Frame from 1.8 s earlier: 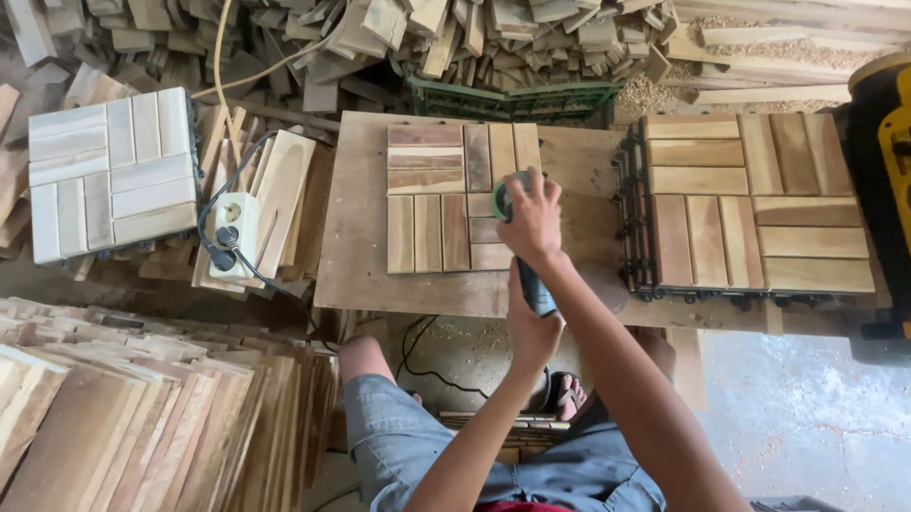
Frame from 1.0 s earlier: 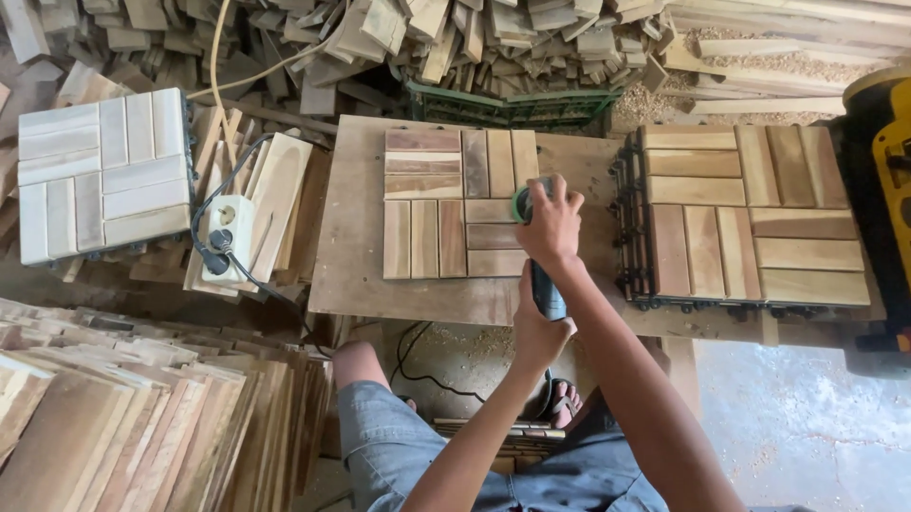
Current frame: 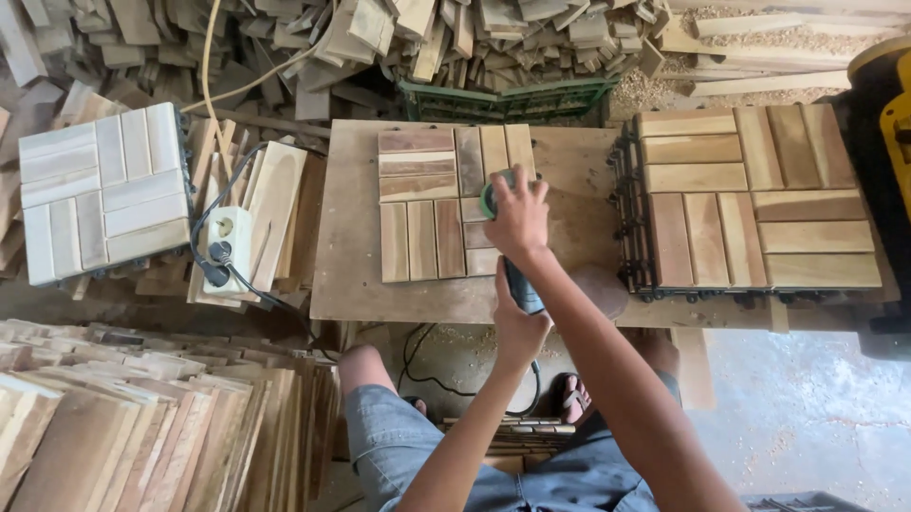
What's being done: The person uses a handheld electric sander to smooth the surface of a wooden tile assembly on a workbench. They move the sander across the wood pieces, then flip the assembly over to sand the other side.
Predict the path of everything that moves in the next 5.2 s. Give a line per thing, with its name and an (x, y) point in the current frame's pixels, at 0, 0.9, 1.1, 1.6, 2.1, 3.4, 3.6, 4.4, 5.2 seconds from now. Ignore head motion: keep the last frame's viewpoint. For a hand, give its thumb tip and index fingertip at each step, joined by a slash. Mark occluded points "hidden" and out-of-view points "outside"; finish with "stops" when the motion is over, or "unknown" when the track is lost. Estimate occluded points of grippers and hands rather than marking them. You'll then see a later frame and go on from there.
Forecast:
dark teal electric sander with green disc: (515, 242) (527, 240) (485, 251) (541, 243) (483, 255) (519, 249) (555, 249) (535, 246) (487, 237)
left hand: (544, 316)/(503, 255) (558, 313)/(514, 254) (527, 320)/(477, 267) (565, 322)/(525, 260) (534, 321)/(481, 282) (560, 328)/(513, 275) (587, 328)/(547, 269) (572, 320)/(528, 264) (544, 300)/(491, 265)
right hand: (495, 224)/(493, 179) (509, 222)/(509, 178) (464, 231)/(456, 187) (522, 226)/(524, 182) (463, 242)/(452, 201) (499, 237)/(495, 193) (540, 231)/(544, 188) (513, 244)/(527, 186) (467, 254)/(486, 180)

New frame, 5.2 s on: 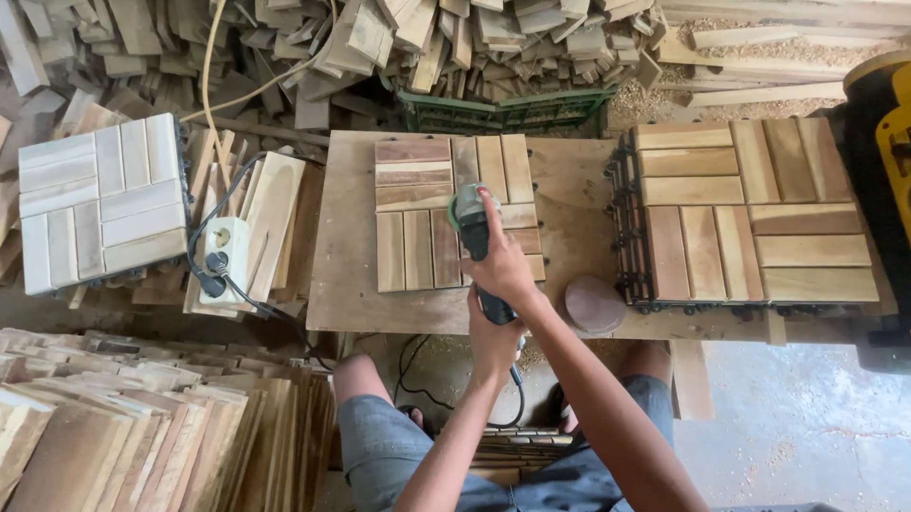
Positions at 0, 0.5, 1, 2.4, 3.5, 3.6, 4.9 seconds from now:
dark teal electric sander with green disc: (481, 249) (526, 246) (494, 245) (521, 238) (479, 252) (467, 254) (520, 248)
left hand: (537, 313)/(485, 277) (561, 318)/(522, 267) (540, 314)/(496, 275) (552, 308)/(521, 290) (514, 316)/(492, 300) (505, 316)/(481, 302) (553, 319)/(528, 301)
right hand: (461, 265)/(479, 192) (504, 252)/(538, 187) (476, 257)/(498, 187) (496, 251)/(532, 235) (460, 265)/(489, 242) (447, 269)/(477, 244) (502, 261)/(532, 243)

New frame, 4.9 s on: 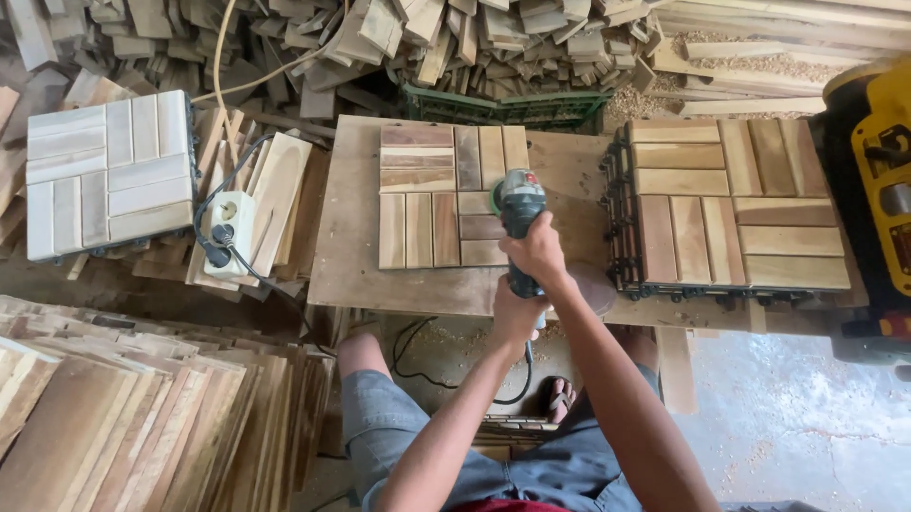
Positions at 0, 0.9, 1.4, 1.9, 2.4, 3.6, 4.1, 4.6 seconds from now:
dark teal electric sander with green disc: (522, 230) (532, 231) (480, 238) (538, 239) (490, 251) (513, 260) (510, 258) (530, 258)
left hand: (552, 297)/(528, 282) (552, 305)/(534, 285) (517, 299)/(491, 288) (559, 314)/(540, 293) (532, 316)/(505, 302) (551, 333)/(533, 317) (549, 331)/(529, 311) (559, 334)/(542, 317)
right hand: (505, 242)/(534, 227) (514, 243)/(542, 228) (464, 253)/(490, 232) (519, 251)/(549, 237) (473, 269)/(502, 247) (497, 279)/(524, 255) (491, 275)/(520, 255) (512, 274)/(542, 257)

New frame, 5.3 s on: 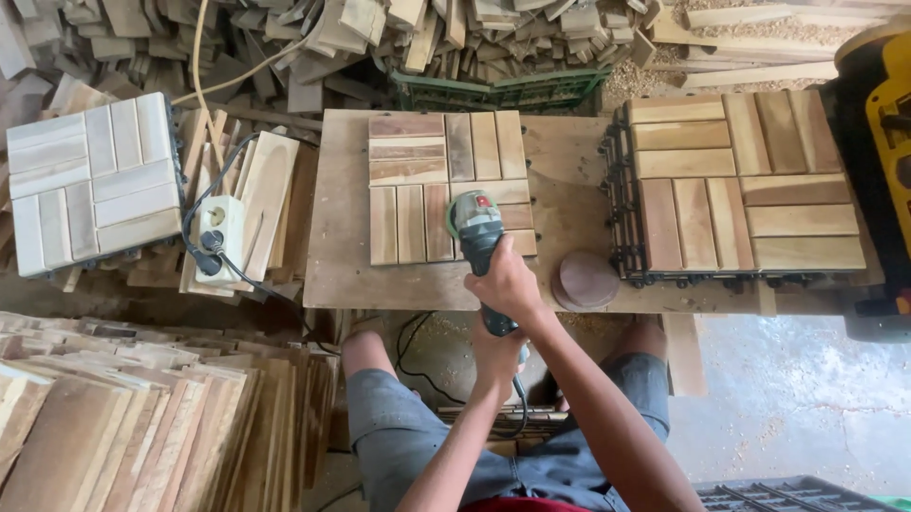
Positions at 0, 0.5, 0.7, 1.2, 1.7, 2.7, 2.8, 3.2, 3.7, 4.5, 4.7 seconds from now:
dark teal electric sander with green disc: (485, 257) (534, 252) (493, 256) (536, 255) (550, 255) (501, 270) (486, 272) (495, 276) (514, 280) (507, 287) (463, 288)
left hand: (534, 329)/(514, 315) (558, 333)/(539, 311) (531, 326)/(512, 310) (561, 335)/(541, 312) (579, 339)/(556, 311) (536, 345)/(516, 322) (526, 341)/(503, 321) (536, 346)/(511, 327) (545, 363)/(527, 335) (548, 364)/(520, 335) (513, 357)/(489, 337)
right hand: (468, 277)/(496, 255) (516, 268)/(547, 253) (473, 275)/(506, 255) (516, 271)/(549, 255) (530, 271)/(563, 258) (479, 286)/(516, 262) (466, 291)/(500, 264) (470, 295)/(504, 273) (487, 297)/(524, 276) (489, 300)/(518, 285) (450, 311)/(475, 280)

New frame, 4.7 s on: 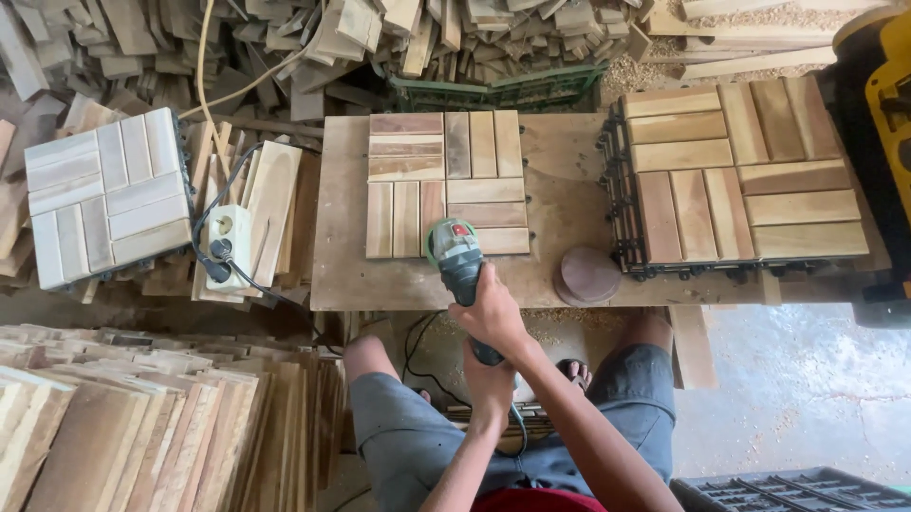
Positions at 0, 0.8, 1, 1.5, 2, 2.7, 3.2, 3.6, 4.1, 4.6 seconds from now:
dark teal electric sander with green disc: (467, 284) (470, 279) (479, 281) (510, 279) (505, 281) (453, 284) (529, 288) (501, 290) (510, 287) (493, 281)
left hand: (518, 350)/(494, 332) (519, 346)/(496, 331) (523, 349)/(498, 324) (541, 356)/(515, 329) (544, 359)/(516, 331) (503, 351)/(478, 338) (560, 371)/(533, 344) (541, 369)/(512, 341) (546, 368)/(517, 339) (536, 353)/(510, 327)
right hand: (455, 307)/(478, 277) (456, 301)/(483, 281) (459, 300)/(486, 279) (487, 294)/(518, 277) (488, 300)/(513, 276) (440, 308)/(463, 282) (511, 306)/(537, 291) (483, 308)/(511, 289) (490, 303)/(517, 288) (477, 300)/(503, 279)

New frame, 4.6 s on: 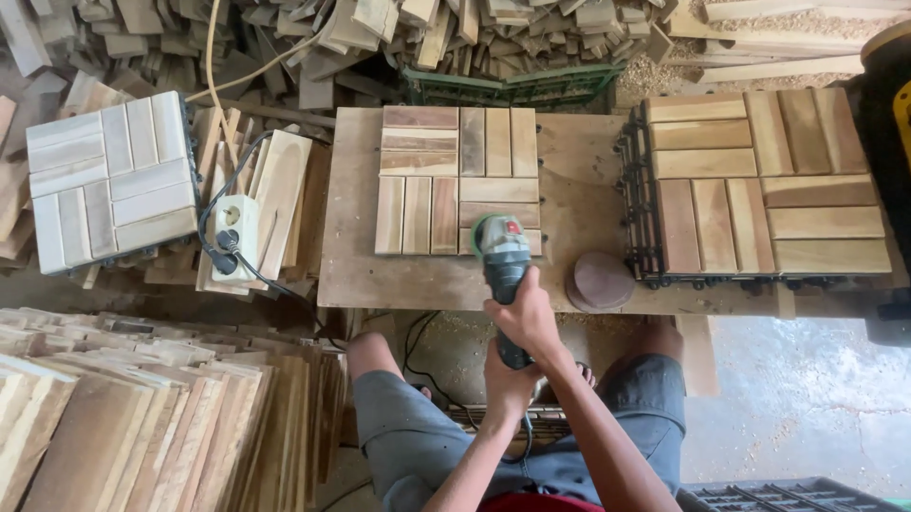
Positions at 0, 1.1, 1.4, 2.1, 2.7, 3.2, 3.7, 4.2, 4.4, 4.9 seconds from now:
dark teal electric sander with green disc: (507, 286) (481, 282) (553, 279) (509, 277) (481, 276) (547, 275) (469, 270) (550, 262) (539, 259) (489, 255)
left hand: (549, 361)/(523, 333) (529, 352)/(506, 335) (574, 368)/(554, 342) (546, 349)/(524, 329) (526, 341)/(507, 330) (567, 362)/(549, 334) (518, 332)/(501, 322) (569, 346)/(552, 323) (562, 345)/(545, 325) (521, 330)/(505, 318)
right hand: (491, 304)/(517, 284) (464, 304)/(490, 275) (532, 294)/(564, 278) (482, 293)/(518, 276) (457, 293)/(491, 273) (525, 289)/(560, 278) (448, 288)/(479, 264) (527, 274)/(559, 262) (512, 272)/(545, 260) (465, 272)/(493, 254)

